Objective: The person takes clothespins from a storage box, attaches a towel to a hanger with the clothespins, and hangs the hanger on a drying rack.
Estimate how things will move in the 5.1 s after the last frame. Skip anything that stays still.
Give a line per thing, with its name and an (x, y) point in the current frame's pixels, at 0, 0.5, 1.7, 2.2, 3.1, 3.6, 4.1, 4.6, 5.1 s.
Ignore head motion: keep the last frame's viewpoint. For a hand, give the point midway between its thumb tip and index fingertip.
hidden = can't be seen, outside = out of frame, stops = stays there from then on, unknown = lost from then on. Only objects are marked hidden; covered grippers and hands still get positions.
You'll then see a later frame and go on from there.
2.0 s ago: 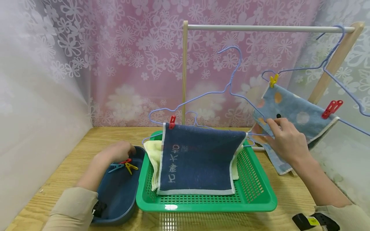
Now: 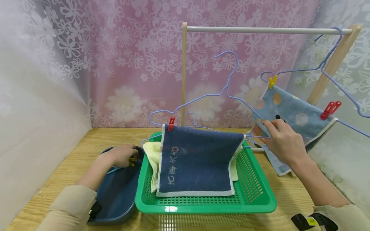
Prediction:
yellow clothespin: (133, 162) (131, 149) (134, 124) (142, 122) (166, 115) (189, 115) (211, 121) (225, 121) hidden
left hand: (138, 161) (138, 150) (141, 124) (147, 125) (173, 114) (197, 118) (220, 121) (233, 122) (243, 129)

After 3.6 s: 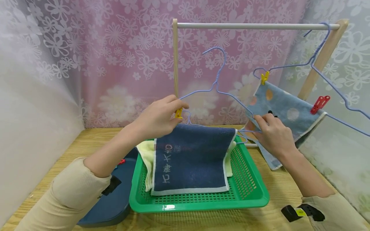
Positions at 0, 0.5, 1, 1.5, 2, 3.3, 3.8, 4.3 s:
navy towel with white trim: (193, 158) (192, 159) (193, 160) (195, 162) (196, 165) (197, 165) (197, 164) (194, 160)
yellow clothespin: (179, 113) (201, 118) (216, 119) hidden hidden hidden hidden (228, 124)
left hand: (189, 116) (211, 118) (224, 119) (234, 126) (237, 130) (234, 130) (233, 127) (218, 119)

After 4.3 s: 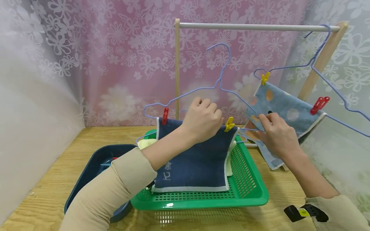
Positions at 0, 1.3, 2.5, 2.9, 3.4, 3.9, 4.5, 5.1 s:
navy towel with white trim: (195, 159) (212, 135) (241, 111) (249, 106) (258, 106) (256, 116) (251, 119) (255, 119)
blue wire hanger with notches: (217, 89) (253, 69) (295, 40) (296, 41) (293, 48) (288, 59) (285, 68) (287, 68)
red clothespin: (165, 116) (190, 92) (222, 62) (230, 60) (240, 67) (238, 78) (237, 83) (241, 84)
yellow clothespin: (230, 124) (258, 110) (291, 88) (292, 85) (294, 86) (288, 98) (280, 106) (287, 107)
left hand: (220, 118) (173, 105) (183, 97) stops
right hand: (262, 126) (295, 114) (341, 100) (345, 99) (347, 97) (342, 110) (328, 122) (306, 108)

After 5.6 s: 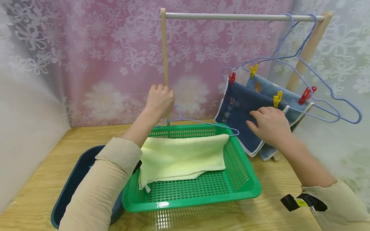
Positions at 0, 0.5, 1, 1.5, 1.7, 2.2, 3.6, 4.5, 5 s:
plain blue wire hanger: (181, 119) (181, 119) (181, 119) (181, 119) (181, 119) (181, 119) (178, 114) stops
left hand: (172, 98) (170, 112) (151, 147) (138, 167) (137, 170) stops
right hand: (253, 119) (238, 127) (233, 127) (227, 127) (224, 130) (225, 132) (227, 134) (225, 132) (223, 135)

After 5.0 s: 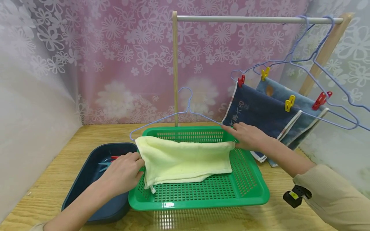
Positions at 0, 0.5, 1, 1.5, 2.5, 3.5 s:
plain blue wire hanger: (188, 113) (185, 113) (185, 110) (188, 103) (195, 96) (200, 94)
pale yellow towel: (187, 161) (187, 161) (187, 160) (188, 154) (191, 148) (191, 145)
left hand: (144, 171) (144, 171) (145, 171) (143, 171) (144, 172) (132, 147)
right hand: (232, 138) (232, 142) (234, 130) (235, 127) (250, 116) (252, 120)

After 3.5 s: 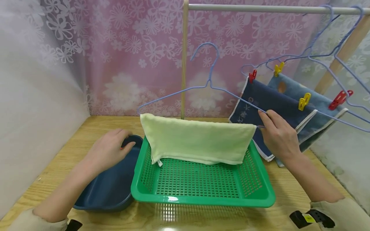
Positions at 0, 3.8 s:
left hand: (138, 141) (124, 153)

